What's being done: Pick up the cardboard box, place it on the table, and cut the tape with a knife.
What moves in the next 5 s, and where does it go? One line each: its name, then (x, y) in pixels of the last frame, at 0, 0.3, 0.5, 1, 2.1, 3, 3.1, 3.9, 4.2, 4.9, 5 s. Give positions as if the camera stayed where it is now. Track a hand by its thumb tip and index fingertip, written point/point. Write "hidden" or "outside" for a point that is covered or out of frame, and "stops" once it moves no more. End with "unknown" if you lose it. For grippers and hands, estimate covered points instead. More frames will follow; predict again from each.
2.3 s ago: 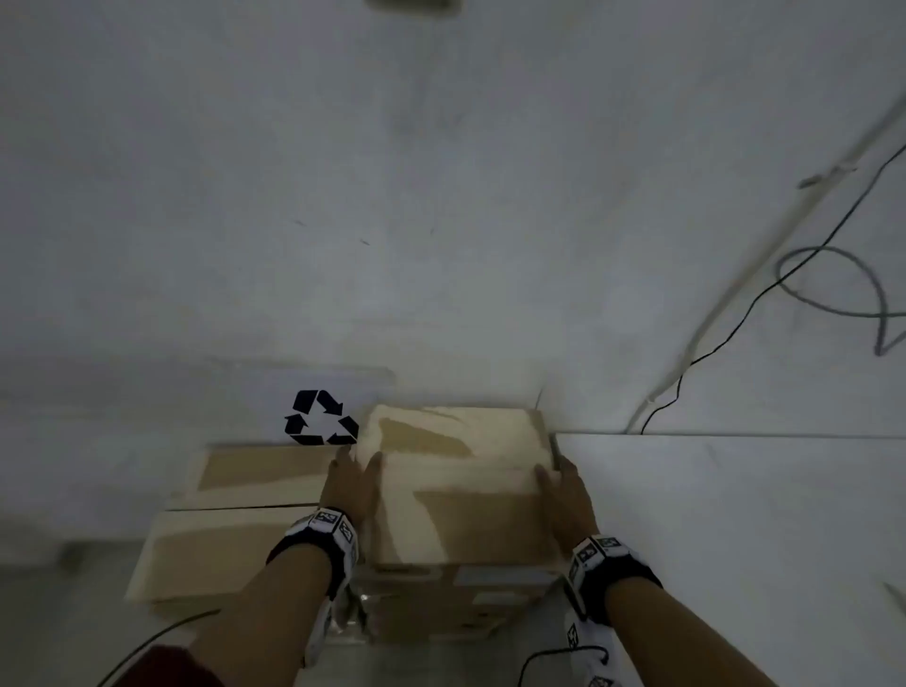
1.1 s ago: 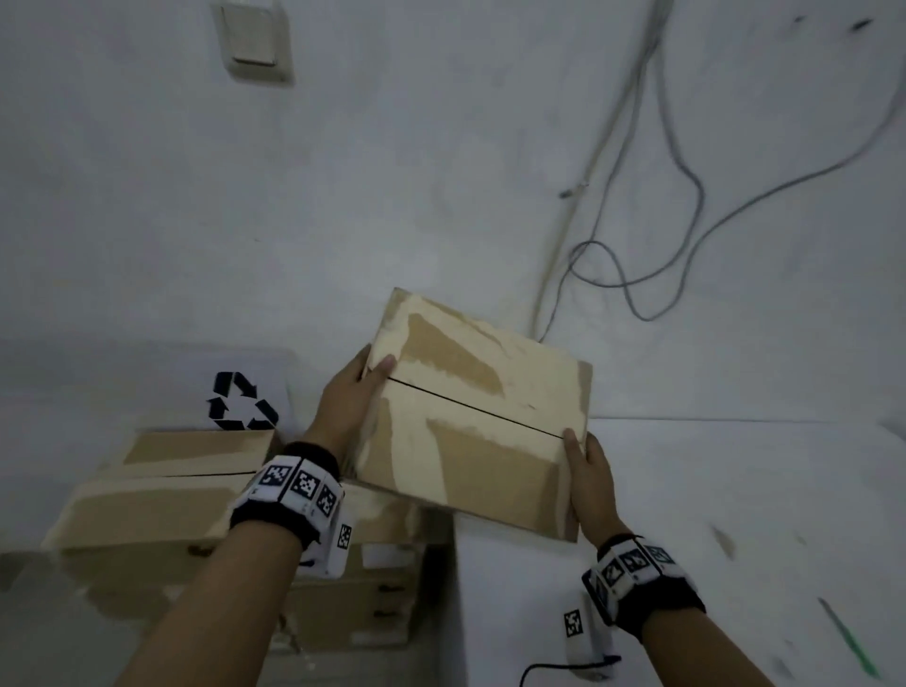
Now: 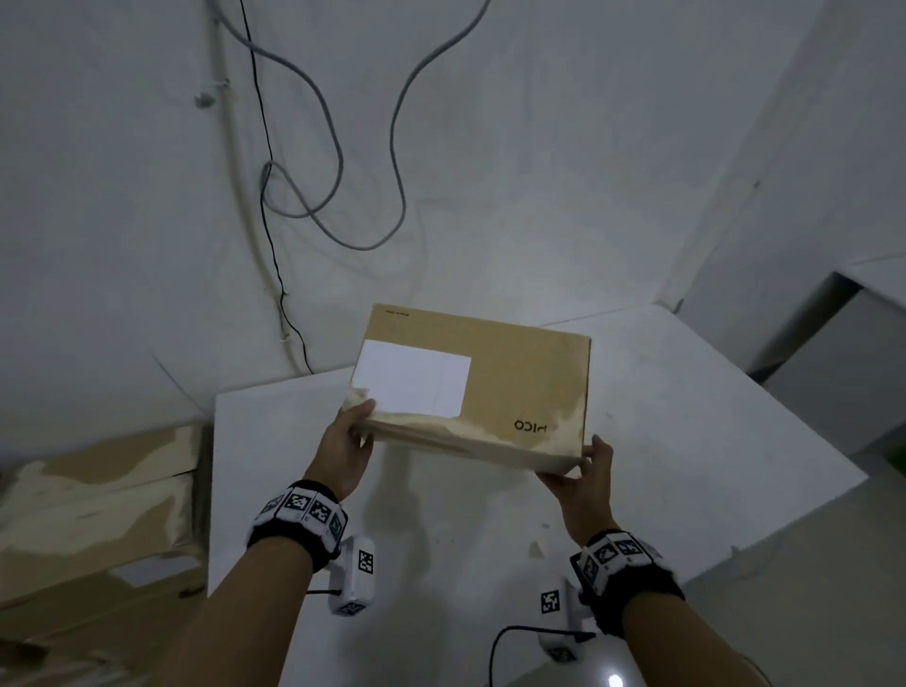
brown PICO cardboard box: (470, 385) (477, 420) (464, 454) (477, 478) (477, 482) (447, 477) (443, 474) stops
green utility knife: (598, 509) (598, 509) (598, 509) (596, 520) (583, 449) (477, 383) (467, 378) (391, 400) (381, 401) (398, 416) (411, 423)
left hand: (373, 409)/(375, 395) (361, 417)/(366, 408) (336, 440)/(312, 449) (412, 440)/(343, 470) (403, 509)/(433, 512) (402, 436)/(361, 409) (399, 435)/(358, 408) (384, 425)/(358, 408) (382, 423)/(356, 406) (374, 427)/(356, 412) (374, 428)/(357, 411)
right hand: (585, 440)/(571, 442) (543, 496)/(554, 483) (547, 511)/(546, 527) (600, 541)/(604, 543) (583, 461)/(574, 460) (468, 417)/(482, 397) (458, 412)/(472, 391) (380, 398)/(374, 398) (374, 398)/(369, 395) (396, 411)/(408, 417) (408, 418)/(421, 424)

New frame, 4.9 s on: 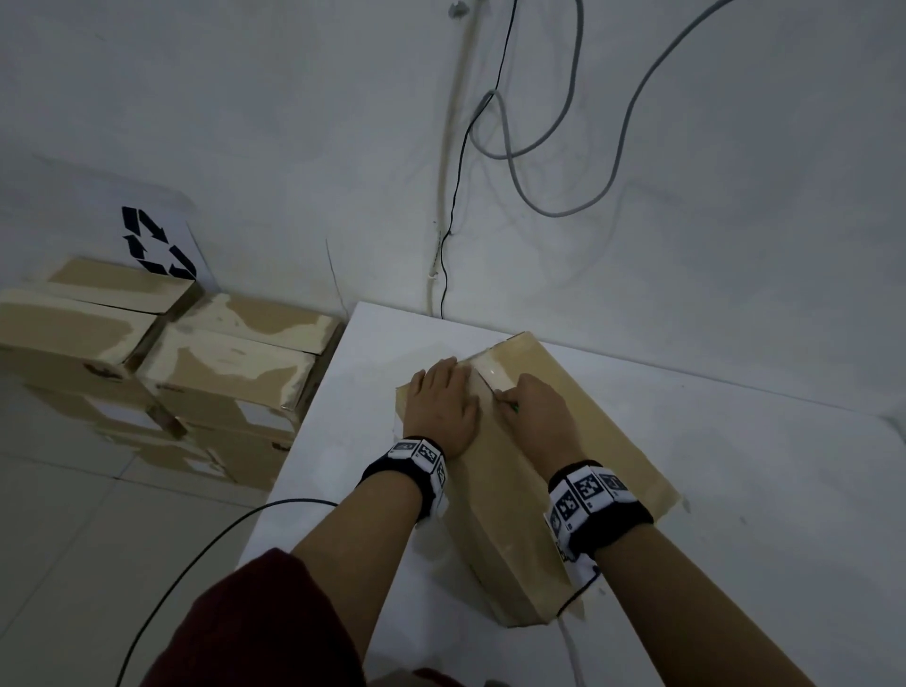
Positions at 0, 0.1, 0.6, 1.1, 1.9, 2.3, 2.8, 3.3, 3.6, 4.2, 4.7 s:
brown PICO cardboard box: (521, 475) (523, 474) (523, 471) (534, 486) (526, 494) (514, 502) (520, 504) (528, 512) (532, 515) (556, 516) (550, 510)
green utility knife: (501, 397) (511, 410) (602, 522) (623, 547) (651, 558) (660, 559) (658, 565) (660, 595) (647, 624) (659, 578) (645, 580)
left hand: (474, 397)/(464, 373) (473, 397)/(465, 372) (474, 403)/(467, 368) (571, 529)/(545, 479) (584, 581)/(566, 501) (598, 597)/(586, 520) (595, 597)/(596, 523) (596, 603)/(601, 535) (601, 603)/(607, 533) (573, 550)/(593, 532) (576, 553)/(556, 541)
right hand: (502, 391)/(510, 402) (511, 404)/(520, 416) (593, 514)/(599, 534) (624, 541)/(608, 532) (648, 550)/(623, 546) (654, 555)/(633, 558) (649, 556)/(638, 560) (656, 590)/(642, 583) (636, 618)/(629, 620) (675, 590)/(655, 580) (663, 597)/(649, 554)

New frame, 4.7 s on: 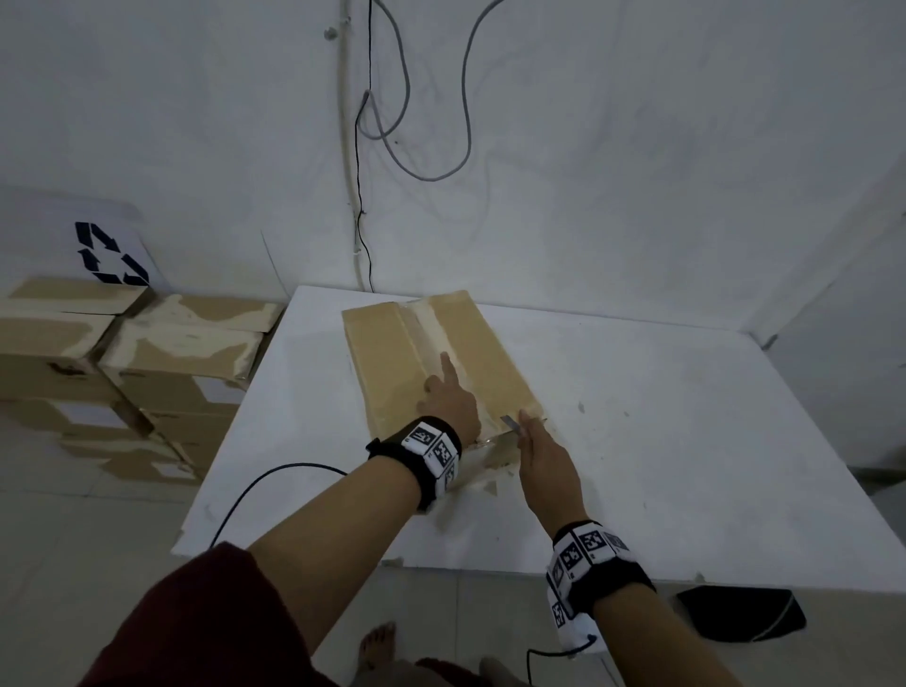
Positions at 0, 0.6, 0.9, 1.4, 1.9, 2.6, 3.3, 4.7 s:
brown PICO cardboard box: (442, 390) (443, 386) (444, 385) (444, 387) (445, 387) (454, 425) (406, 425) (424, 417)
green utility knife: (514, 426) (522, 422) (515, 435) (502, 458) (535, 461) (559, 405) (508, 398) (547, 420)
left hand: (464, 418)/(452, 416) (479, 414)/(463, 427) (477, 410)/(476, 412) (470, 419)/(438, 385) (496, 402)/(471, 429) (399, 408)/(381, 392) (487, 463)/(465, 407) (507, 457)/(499, 412)
right hand: (523, 431)/(519, 412) (529, 426)/(515, 425) (524, 445)/(507, 439) (492, 449)/(494, 457) (514, 459)/(527, 453) (559, 406)/(557, 418) (503, 400)/(497, 400) (537, 418)/(528, 422)

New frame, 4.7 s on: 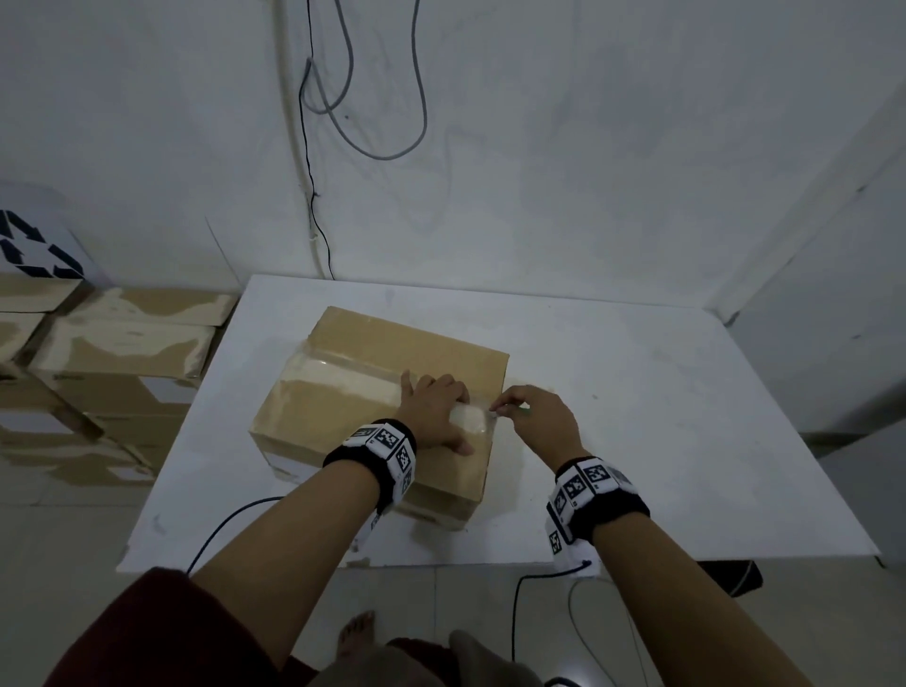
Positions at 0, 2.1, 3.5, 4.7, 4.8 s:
brown PICO cardboard box: (385, 414) (392, 395) (381, 381) (377, 376) (376, 370)
green utility knife: (512, 411) (516, 371) (499, 328) (506, 357) (522, 378)
left hand: (473, 451)/(464, 404) (449, 347)/(431, 333) (453, 330)/(451, 333) (456, 306)/(455, 306) (457, 291)/(456, 293)
right hand: (503, 409)/(493, 413) (497, 368)/(503, 370) (500, 321)/(505, 334) (505, 353)/(506, 359) (515, 371)/(518, 378)

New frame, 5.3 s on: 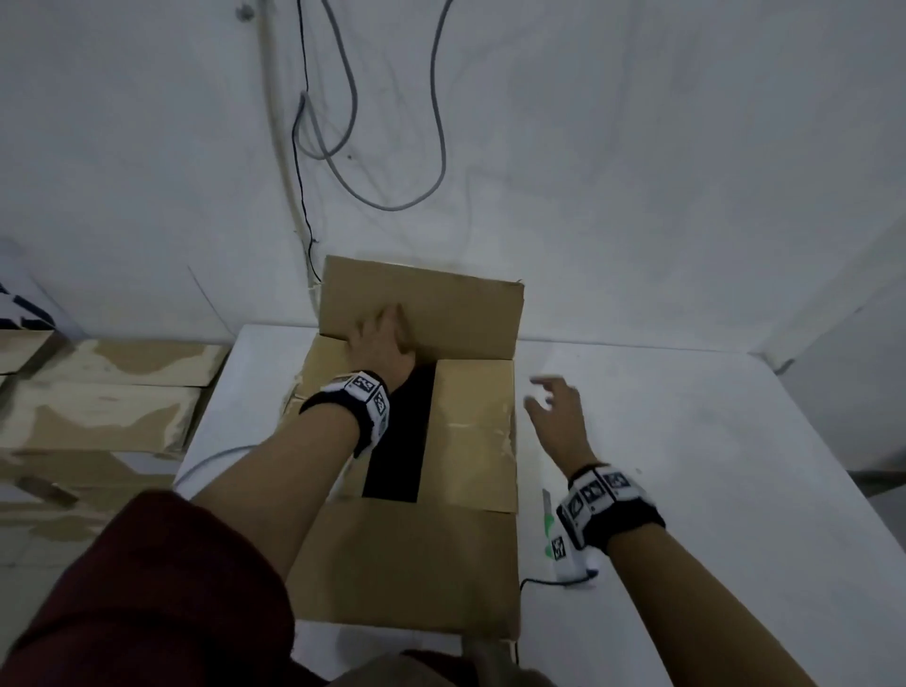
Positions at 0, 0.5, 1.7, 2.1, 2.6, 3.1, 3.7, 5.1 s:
brown PICO cardboard box: (406, 453) (410, 460) (405, 453) (407, 440) (371, 438) (390, 436) (406, 441) (396, 448)
left hand: (413, 352)/(390, 304) (392, 408)/(354, 335) (289, 459)/(292, 425) (312, 441)/(300, 422) (201, 423)/(275, 447) (206, 355)/(253, 359) (431, 405)/(306, 357) (418, 486)/(376, 497)
right hand: (528, 403)/(534, 383) (416, 420)/(481, 348) (465, 495)/(520, 427) (441, 560)/(482, 545) (396, 433)/(422, 422) (450, 407)/(460, 419) (440, 441)/(456, 426) (433, 433)/(452, 424)

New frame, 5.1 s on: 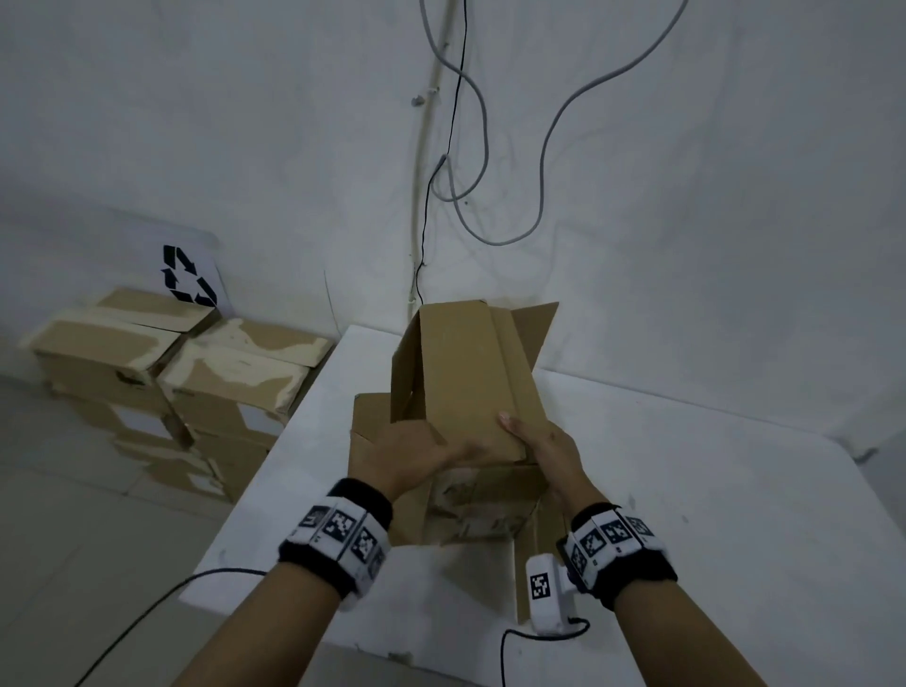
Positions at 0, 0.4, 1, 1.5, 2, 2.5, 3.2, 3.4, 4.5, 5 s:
brown PICO cardboard box: (464, 432) (469, 450) (461, 430) (449, 464) (440, 477) stops
left hand: (488, 440)/(449, 454) (447, 454)/(427, 443) (410, 398)/(388, 408) (394, 420)/(374, 427) (392, 479)/(385, 451) (407, 518)/(406, 484) (436, 417)/(427, 401) (439, 416)/(429, 393) (418, 428)/(410, 404) (388, 453)/(379, 428)
right hand: (503, 412)/(515, 417) (534, 425)/(537, 427) (516, 417)/(526, 425) (497, 424)/(496, 461) (543, 509)/(544, 499) (462, 536)/(476, 503) (470, 428)/(484, 410) (471, 420)/(484, 401) (498, 442)/(505, 420) (512, 481)/(525, 458)

